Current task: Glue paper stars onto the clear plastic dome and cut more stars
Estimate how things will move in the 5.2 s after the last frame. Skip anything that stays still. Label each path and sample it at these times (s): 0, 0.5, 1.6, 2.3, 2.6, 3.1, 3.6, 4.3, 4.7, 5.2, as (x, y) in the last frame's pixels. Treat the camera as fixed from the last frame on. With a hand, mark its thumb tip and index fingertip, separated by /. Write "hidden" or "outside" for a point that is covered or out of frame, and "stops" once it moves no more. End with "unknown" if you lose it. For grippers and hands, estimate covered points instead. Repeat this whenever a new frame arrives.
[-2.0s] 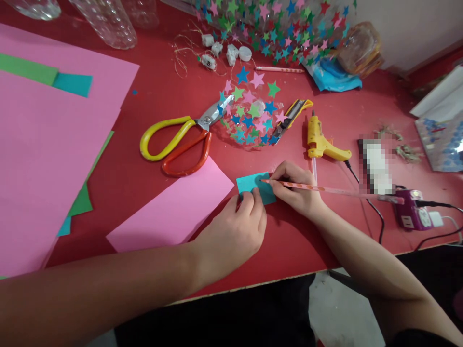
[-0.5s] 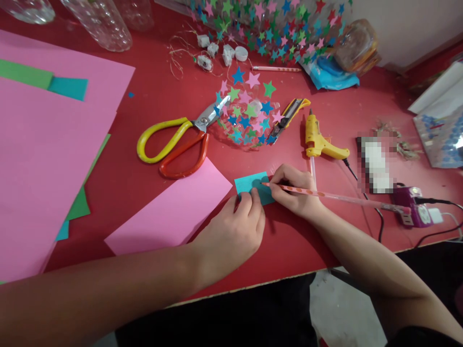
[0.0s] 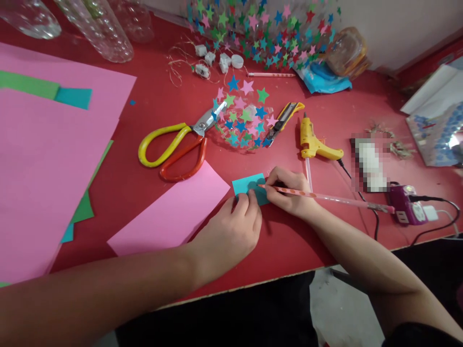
small teal paper square: (250, 189) (257, 191) (256, 190) (256, 193) (259, 193) (258, 192) (256, 196) (256, 196) (258, 193) (245, 186)
pink patterned pencil: (307, 195) (311, 194) (318, 103) (288, 161) (301, 111) (283, 110) (264, 104) stops
scissors with yellow and red handles: (191, 138) (191, 138) (191, 138) (191, 138) (191, 138) (191, 138) (195, 135) (276, 151) (308, 135) (260, 145)
left hand: (248, 218)/(256, 200) (251, 211)/(250, 210) (243, 201)/(245, 169) (238, 195)/(242, 180) (248, 196)/(252, 170) (250, 204)/(253, 180) (178, 153)/(177, 144) (256, 190)/(253, 180) (248, 188)/(243, 176) (238, 186)/(240, 172)
right hand: (268, 188)/(272, 193) (287, 166)/(278, 165) (299, 153)/(291, 147) (288, 164)/(281, 168) (299, 152)/(292, 147) (289, 120)/(292, 115) (296, 142)/(290, 132) (260, 191)/(254, 173) (284, 163)/(287, 153) (268, 169)/(274, 157)

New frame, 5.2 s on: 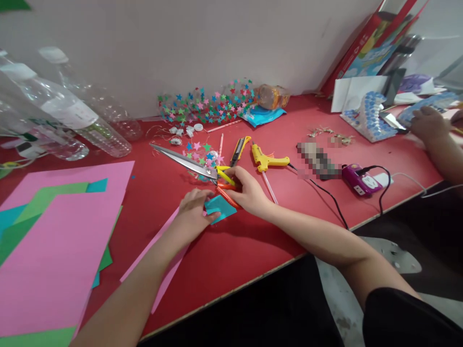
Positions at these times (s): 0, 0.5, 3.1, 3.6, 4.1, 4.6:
small teal paper square: (220, 208) (221, 207) (209, 205) (216, 220) (207, 201) (205, 212)
scissors with yellow and red handles: (213, 176) (212, 179) (216, 176) (211, 187) (217, 177) (188, 198)
left hand: (216, 210)/(215, 199) (220, 214)/(216, 197) (204, 202)/(202, 206) (212, 215)/(211, 216) (216, 208)/(213, 209) (213, 214)/(207, 212)
right hand: (220, 190)/(224, 180) (220, 192)/(223, 182) (221, 191)/(228, 182) (214, 206)/(223, 192) (216, 197)/(226, 185) (216, 205)/(203, 194)

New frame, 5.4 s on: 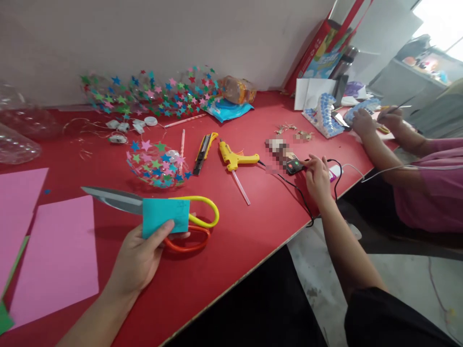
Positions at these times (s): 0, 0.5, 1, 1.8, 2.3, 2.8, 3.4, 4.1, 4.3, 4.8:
small teal paper square: (166, 216) (164, 217) (164, 217) (160, 215) (149, 216) (157, 219) (166, 222) (92, 222) (71, 229) (77, 235)
scissors with yellow and red handles: (156, 210) (156, 210) (155, 210) (150, 210) (121, 211) (157, 208) (206, 172) (189, 213) (185, 215) (181, 226)
left hand: (176, 219)/(175, 218) (174, 222)/(173, 219) (175, 220)/(174, 217) (171, 218)/(170, 216) (160, 220)/(160, 216) unknown
right hand: (309, 171)/(305, 166) (310, 172)/(307, 165) (301, 170)/(304, 162) (295, 155)/(294, 147) (180, 221)/(161, 205) (188, 219)/(182, 205) (182, 211)/(201, 198) (173, 244)/(195, 221) (172, 242)/(199, 228) (168, 255)/(198, 242)

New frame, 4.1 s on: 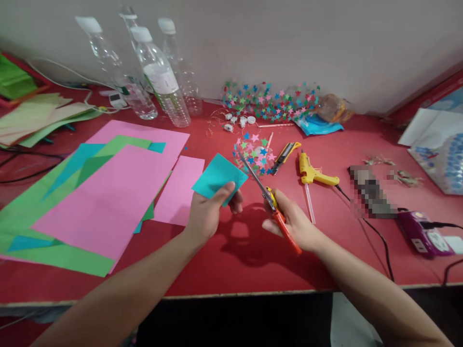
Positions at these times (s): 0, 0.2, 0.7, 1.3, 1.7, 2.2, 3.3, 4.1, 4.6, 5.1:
small teal paper square: (220, 179) (210, 178) (213, 184) (213, 184) (212, 185) (212, 184) (239, 191) (237, 191) (255, 218) (258, 192)
scissors with yellow and red handles: (272, 204) (267, 204) (263, 211) (262, 211) (262, 211) (262, 210) (270, 208) (268, 208) (285, 188) (300, 184)
left hand: (234, 182)/(237, 195) (224, 179)/(229, 191) (229, 183)/(239, 198) (230, 184)/(241, 193) (230, 183)/(242, 194) (230, 184)/(242, 195) (234, 185)/(234, 182) (232, 185)/(233, 184) (261, 213)/(262, 212) (264, 208)/(263, 212)
right hand: (257, 223)/(271, 213) (257, 220)/(269, 221) (255, 229)/(266, 232) (256, 228)/(262, 233) (254, 228)/(267, 233) (253, 228)/(267, 232) (267, 223)/(266, 231) (259, 222)/(270, 232) (266, 211)/(271, 214) (268, 198)/(274, 204)

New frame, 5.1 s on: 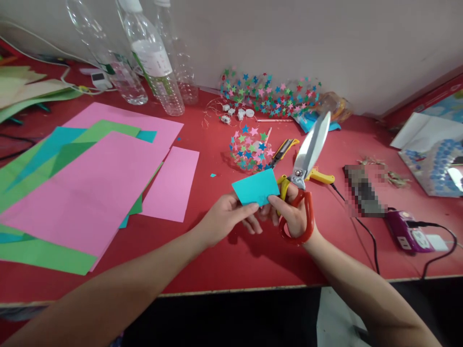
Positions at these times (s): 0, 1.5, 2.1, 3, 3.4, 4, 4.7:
small teal paper square: (256, 188) (209, 154) stops
scissors with yellow and red handles: (300, 181) (261, 207) stops
left hand: (263, 205)/(260, 209) (219, 173)/(229, 183) stops
right hand: (267, 194)/(272, 201) (254, 227)/(262, 229) (254, 227)/(263, 229) (255, 229)/(261, 229) (254, 231)/(261, 230) (252, 227)/(262, 230) (253, 226)/(269, 228)

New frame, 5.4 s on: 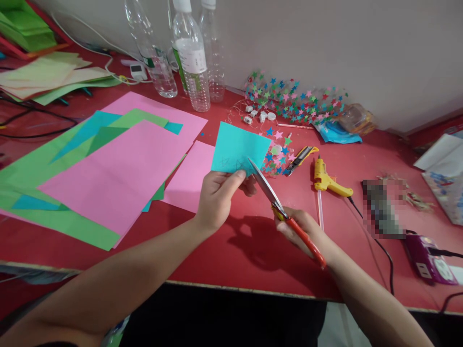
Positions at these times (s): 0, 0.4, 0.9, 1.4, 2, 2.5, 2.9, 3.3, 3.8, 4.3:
small teal paper square: (239, 150) (238, 155) (235, 166) (234, 165) (242, 141) (246, 142) (247, 141) (252, 140) (255, 149) (252, 149)
left hand: (245, 170)/(254, 183) (250, 174)/(254, 177) (256, 179)/(259, 185) (254, 179)/(257, 186) (244, 164)/(246, 167) (242, 163)/(247, 168) (244, 162)/(246, 169) (243, 160)/(241, 168) (238, 159)/(235, 167) (236, 160)/(232, 169)

